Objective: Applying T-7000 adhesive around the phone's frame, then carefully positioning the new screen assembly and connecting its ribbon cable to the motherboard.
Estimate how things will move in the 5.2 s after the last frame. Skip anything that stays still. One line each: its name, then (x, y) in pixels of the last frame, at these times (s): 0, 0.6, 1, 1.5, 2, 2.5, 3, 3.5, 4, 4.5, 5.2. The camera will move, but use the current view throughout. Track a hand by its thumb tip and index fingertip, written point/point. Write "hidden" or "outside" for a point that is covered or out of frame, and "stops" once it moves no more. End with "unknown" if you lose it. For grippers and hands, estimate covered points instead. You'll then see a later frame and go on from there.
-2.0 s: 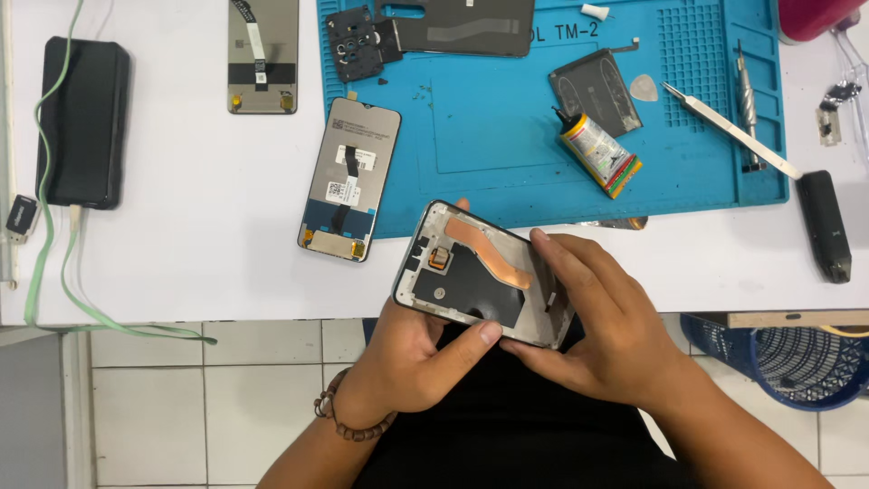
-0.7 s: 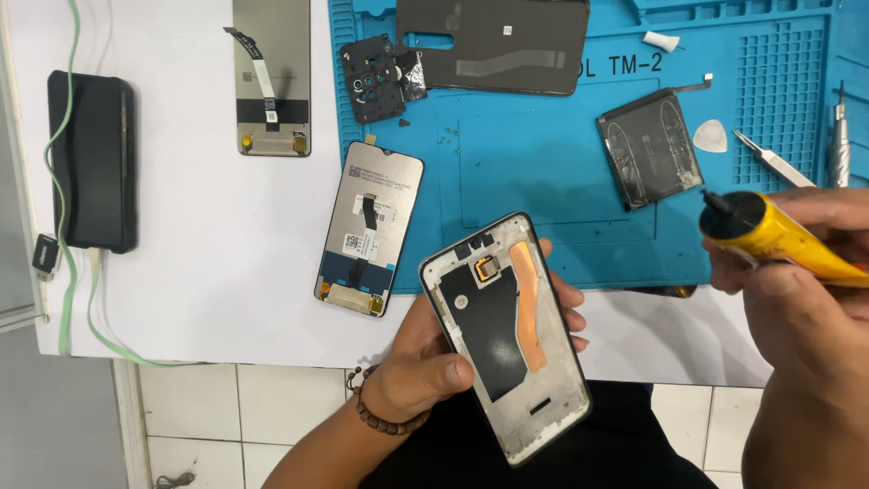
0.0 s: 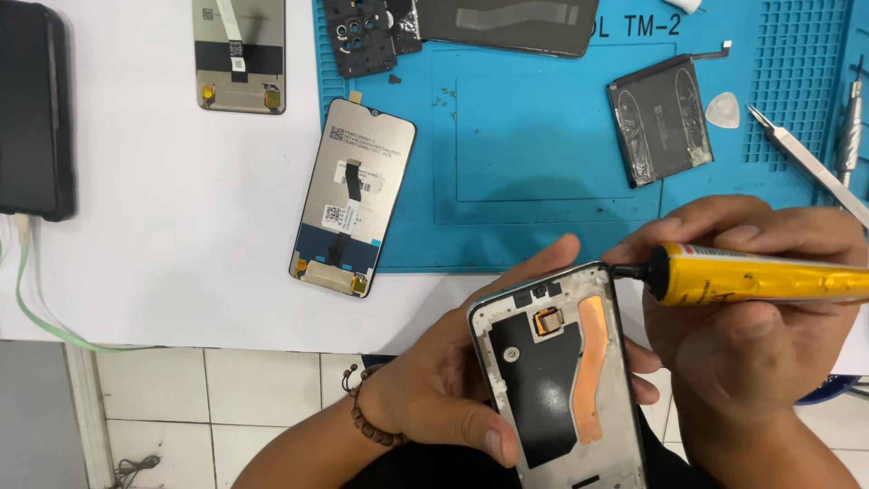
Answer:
phone frame with copper strip: (559, 387) (567, 396) (565, 395) (562, 391) (561, 387) (557, 383) (554, 378) (548, 375) (548, 374) (548, 368) (498, 322)
yellow T-7000 adhesive tube: (754, 277) (746, 296) (742, 299) (737, 293) (736, 290) (740, 286) (739, 283) (740, 284) (731, 283) (728, 284) (716, 250)
left hand: (507, 446)/(564, 241) (513, 457)/(571, 253) (514, 455)/(568, 253) (513, 460)/(564, 253) (514, 452)/(562, 249) (511, 445)/(559, 246) (515, 441)/(557, 242) (515, 441)/(546, 244) (517, 443)/(547, 243) (515, 434)/(544, 240) (505, 297)/(504, 217)
right hand: (756, 302)/(750, 241) (736, 327)/(733, 257) (723, 325)/(728, 259) (726, 320)/(729, 258) (721, 311)/(734, 249) (726, 309)/(737, 250) (718, 296)/(735, 241) (731, 307)/(738, 245) (709, 305)/(724, 248) (706, 305)/(731, 260) (683, 271)/(716, 220)

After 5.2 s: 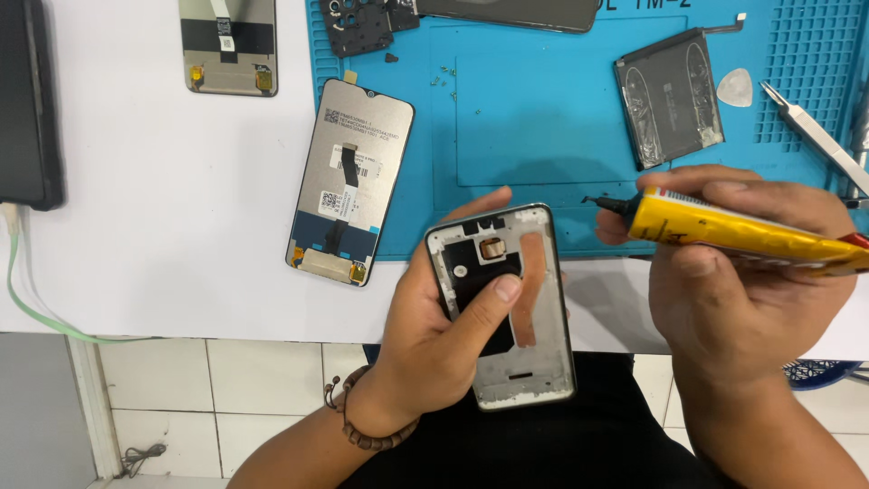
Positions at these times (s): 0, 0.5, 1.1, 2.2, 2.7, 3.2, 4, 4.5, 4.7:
phone frame with copper strip: (502, 308) (489, 274) (498, 254) (502, 257) (500, 256) (502, 255) (511, 261) stops
yellow T-7000 adhesive tube: (733, 231) outside outside (622, 189) (607, 185) (605, 186) (600, 201) (601, 208) (603, 212)
left hand: (510, 282)/(509, 200) (499, 257)/(491, 197) (500, 233)/(475, 163) (496, 220)/(472, 136) (492, 222)/(480, 141) (494, 220)/(478, 140) (509, 231)/(499, 153) stops
right hand: (697, 254)/(733, 200) outside outside (573, 201)/(602, 164) (563, 196)/(594, 162) (561, 191)/(589, 168) (565, 202)/(586, 174) (566, 207)/(587, 182) (568, 210)/(588, 186)

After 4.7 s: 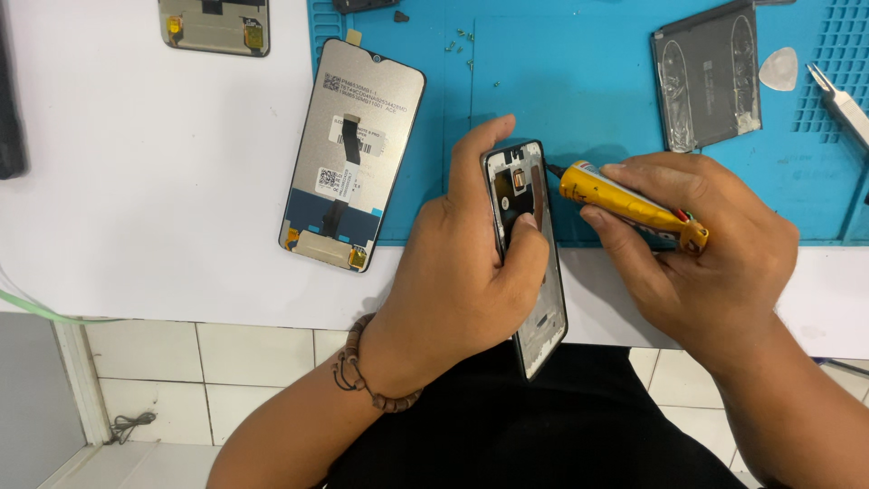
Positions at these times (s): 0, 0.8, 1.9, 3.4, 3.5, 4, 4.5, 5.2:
yellow T-7000 adhesive tube: (627, 202) (625, 229) (629, 266) (634, 318) (635, 323) (634, 342) (637, 366) (639, 379)
left hand: (523, 223)/(515, 130) (523, 223)/(519, 134) (524, 225)/(519, 133) (526, 222)/(515, 132) (523, 223)/(516, 134) (525, 230)/(518, 140) (527, 239)/(516, 136) (529, 241)/(515, 138)
right hand: (588, 199)/(613, 173) (591, 224)/(614, 199) (593, 262)/(615, 237) (604, 313)/(629, 290) (606, 316)/(626, 291) (608, 336)/(630, 316) (607, 360)/(630, 338) (610, 380)/(631, 351)

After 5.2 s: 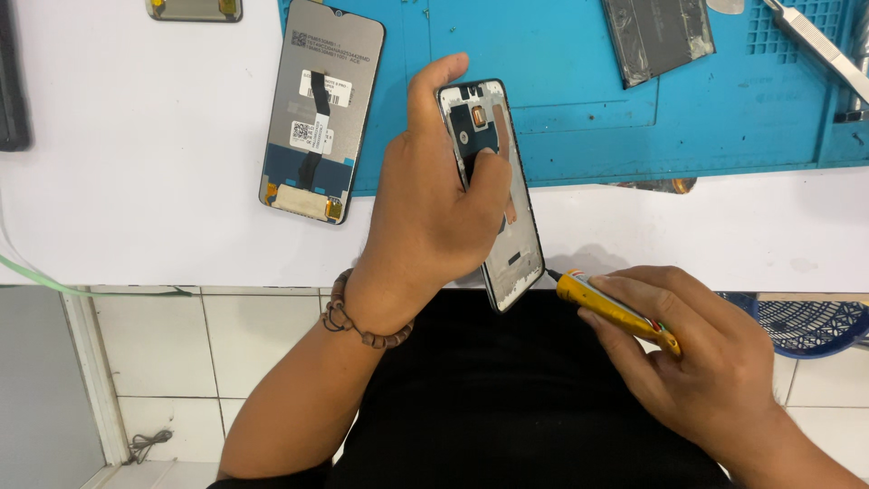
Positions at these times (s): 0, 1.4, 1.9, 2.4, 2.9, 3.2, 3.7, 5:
phone frame with copper strip: (494, 194) (460, 116) (479, 133) (477, 167) (482, 158) (483, 159) (486, 162) (498, 172)
yellow T-7000 adhesive tube: (615, 310) (735, 161) (690, 156) (667, 156) (645, 146) (641, 145) (640, 151) (646, 198)
left hand: (484, 160)/(468, 71) (460, 166)/(373, 63) (486, 185)/(339, 60) (514, 222)/(422, 83) (520, 220)/(440, 78) (523, 220)/(443, 83) (524, 222)/(443, 85) (541, 225)/(455, 90)
right hand: (588, 315)/(604, 281) (694, 159)/(713, 130) (640, 163)/(667, 129) (613, 160)/(648, 126) (591, 149)/(628, 122) (588, 150)/(625, 119) (594, 145)/(627, 128) (605, 193)/(636, 175)

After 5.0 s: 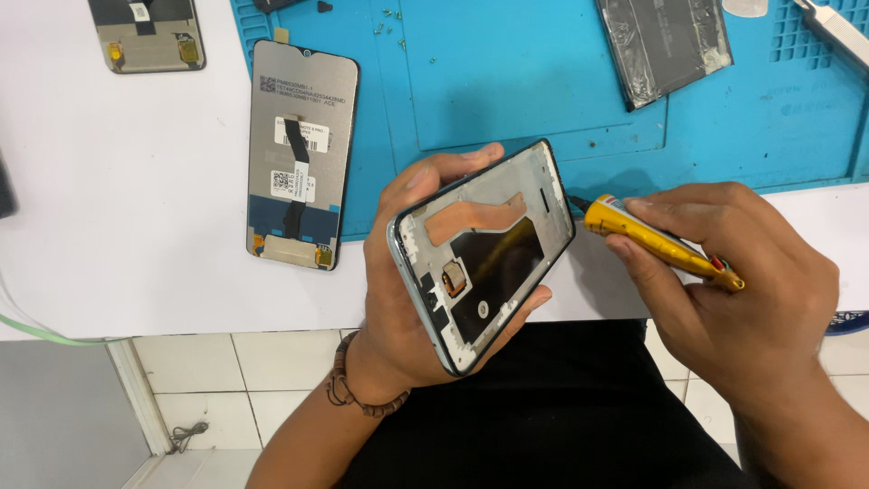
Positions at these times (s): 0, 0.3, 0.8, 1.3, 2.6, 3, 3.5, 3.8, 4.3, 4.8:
phone frame with copper strip: (485, 253) (488, 254) (497, 267) (526, 292) (442, 206) (479, 232) (484, 240) (497, 238) stops
yellow T-7000 adhesive tube: (656, 240) (659, 252) (661, 266) (669, 268) (779, 192) (785, 192) (753, 199) (671, 191) (638, 172) (629, 175)
left hand: (537, 296)/(428, 180) (542, 290)/(436, 181) (546, 301)/(443, 196) (560, 322)/(495, 255) (376, 302)/(340, 205) (438, 247)/(427, 170) (488, 257)/(454, 202) (490, 249)/(418, 137) (487, 239)/(446, 134) (489, 242)/(445, 138)
right hand: (611, 233)/(645, 215) (612, 246)/(646, 225) (619, 262)/(644, 240) (630, 275)/(653, 240) (712, 198)/(759, 150) (730, 213)/(787, 166) (689, 205)/(727, 183) (609, 198)/(652, 168) (581, 167)/(622, 143) (576, 168)/(612, 144)

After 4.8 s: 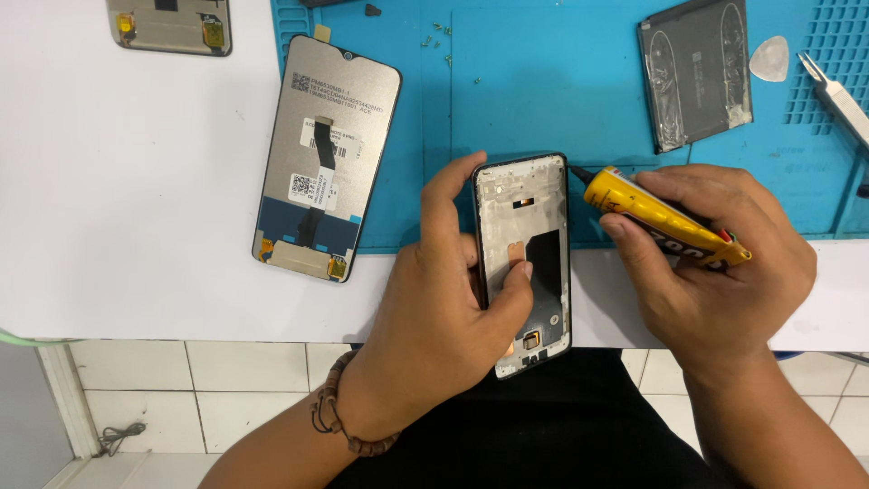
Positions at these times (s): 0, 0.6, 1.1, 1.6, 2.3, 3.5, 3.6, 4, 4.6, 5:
phone frame with copper strip: (525, 264) (524, 265) (525, 265) (524, 269) (524, 271) (524, 277) stops
yellow T-7000 adhesive tube: (659, 216) (647, 230) (644, 247) (641, 265) (640, 294) (633, 354) (631, 358) (626, 370) (621, 399) (620, 410)
left hand: (522, 270)/(484, 161) (523, 269)/(486, 160) (522, 269)/(486, 160) (526, 271)/(485, 163) (526, 272)/(489, 168) (519, 280)/(487, 167) (518, 281)/(487, 169) (521, 281)/(488, 170) (518, 278)/(489, 174) (514, 278)/(490, 184)
right hand: (606, 203)/(644, 184) (603, 210)/(636, 197) (607, 225)/(637, 215) (602, 245)/(634, 230) (604, 278)/(632, 261) (605, 331)/(630, 319) (608, 334)/(631, 328) (603, 350)/(625, 339) (601, 378)/(621, 368) (600, 392)/(614, 377)

